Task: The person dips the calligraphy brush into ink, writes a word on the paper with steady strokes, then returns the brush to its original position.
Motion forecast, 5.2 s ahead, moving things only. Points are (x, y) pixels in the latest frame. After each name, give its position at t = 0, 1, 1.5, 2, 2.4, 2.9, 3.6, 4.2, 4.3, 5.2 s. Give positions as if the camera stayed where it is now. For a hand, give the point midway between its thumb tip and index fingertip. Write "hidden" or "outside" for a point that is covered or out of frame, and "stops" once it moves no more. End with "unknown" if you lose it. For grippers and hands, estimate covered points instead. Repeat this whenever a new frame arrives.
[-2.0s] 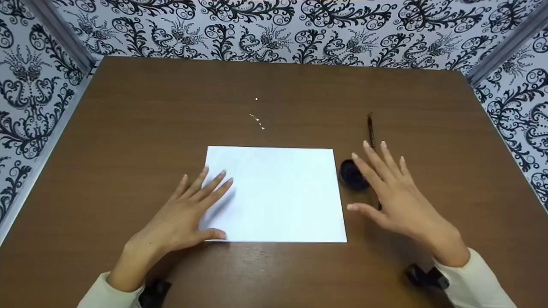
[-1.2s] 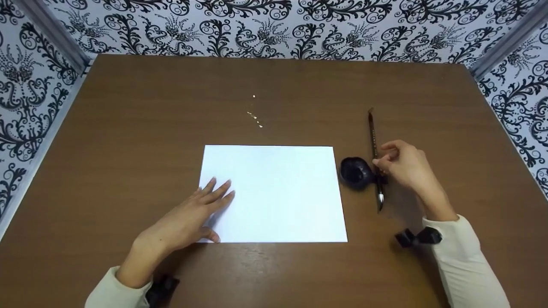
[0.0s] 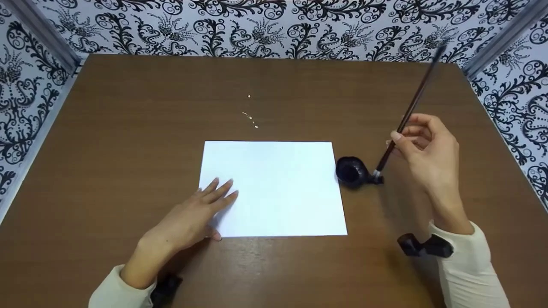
dark wooden calligraphy brush: (409, 112) (392, 111) (317, 95) (253, 100) (241, 100) (240, 103) (233, 110) (224, 113) (222, 113) (233, 108)
right hand: (399, 130) (375, 130) (300, 115) (245, 115) (232, 117) (232, 121) (227, 125) (220, 131) (219, 133) (226, 124)

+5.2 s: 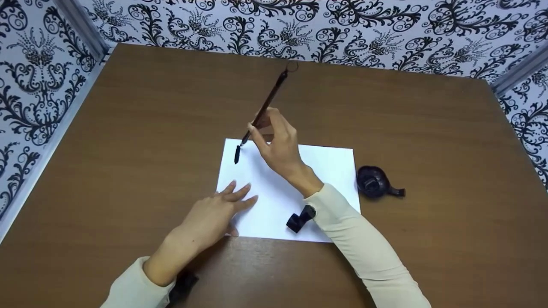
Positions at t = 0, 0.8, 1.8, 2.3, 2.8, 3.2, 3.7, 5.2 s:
dark wooden calligraphy brush: (264, 108) (258, 108) (265, 105) (273, 102) (285, 98) (289, 104) (288, 105) (279, 108)
right hand: (253, 124) (252, 127) (260, 123) (266, 118) (275, 115) (278, 121) (277, 121) (274, 126)

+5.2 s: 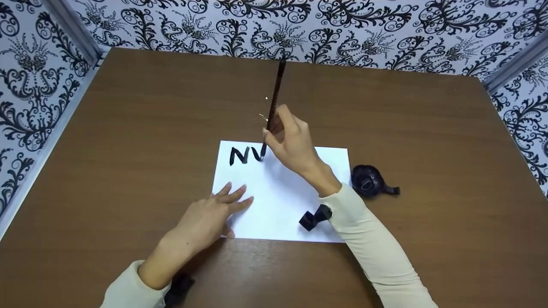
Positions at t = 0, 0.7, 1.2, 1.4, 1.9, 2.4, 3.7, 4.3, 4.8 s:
dark wooden calligraphy brush: (272, 110) (274, 108) (283, 103) (286, 100) (293, 99) (307, 102) (299, 106) (294, 107) (288, 111)
right hand: (268, 127) (270, 126) (277, 121) (279, 119) (285, 114) (295, 119) (290, 123) (286, 125) (283, 130)

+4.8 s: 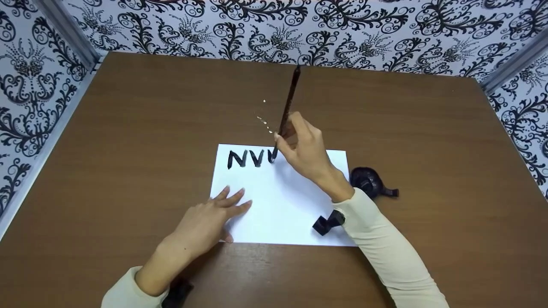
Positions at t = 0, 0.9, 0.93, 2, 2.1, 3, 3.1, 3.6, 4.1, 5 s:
dark wooden calligraphy brush: (285, 115) (300, 103) (301, 102) (299, 108) (298, 109) (287, 115) (287, 115) (303, 104) (299, 107) (298, 108)
right hand: (281, 134) (292, 122) (293, 122) (293, 124) (292, 125) (285, 134) (284, 134) (295, 122) stops

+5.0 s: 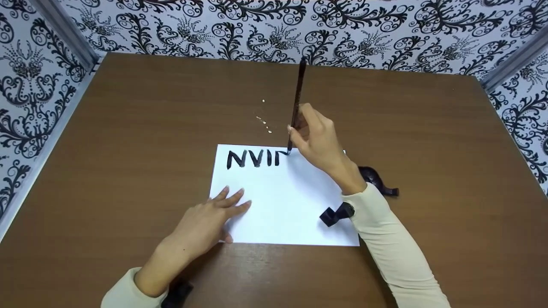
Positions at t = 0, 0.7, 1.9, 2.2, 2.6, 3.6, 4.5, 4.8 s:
dark wooden calligraphy brush: (296, 107) (286, 115) (290, 112) (313, 111) (318, 113) (313, 117) (319, 115) (331, 109)
right hand: (293, 124) (287, 132) (285, 129) (304, 129) (309, 129) (306, 134) (311, 133) (320, 127)

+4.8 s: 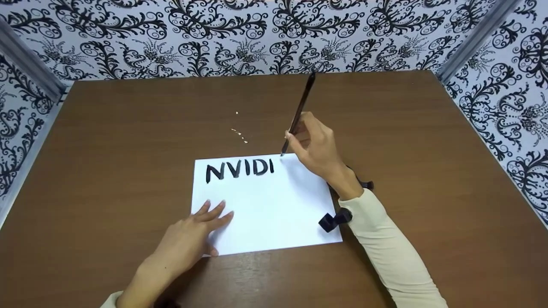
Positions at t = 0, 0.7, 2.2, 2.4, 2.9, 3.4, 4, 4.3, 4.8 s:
dark wooden calligraphy brush: (298, 114) (290, 120) (291, 120) (290, 120) (289, 122) (293, 117) (295, 118) stops

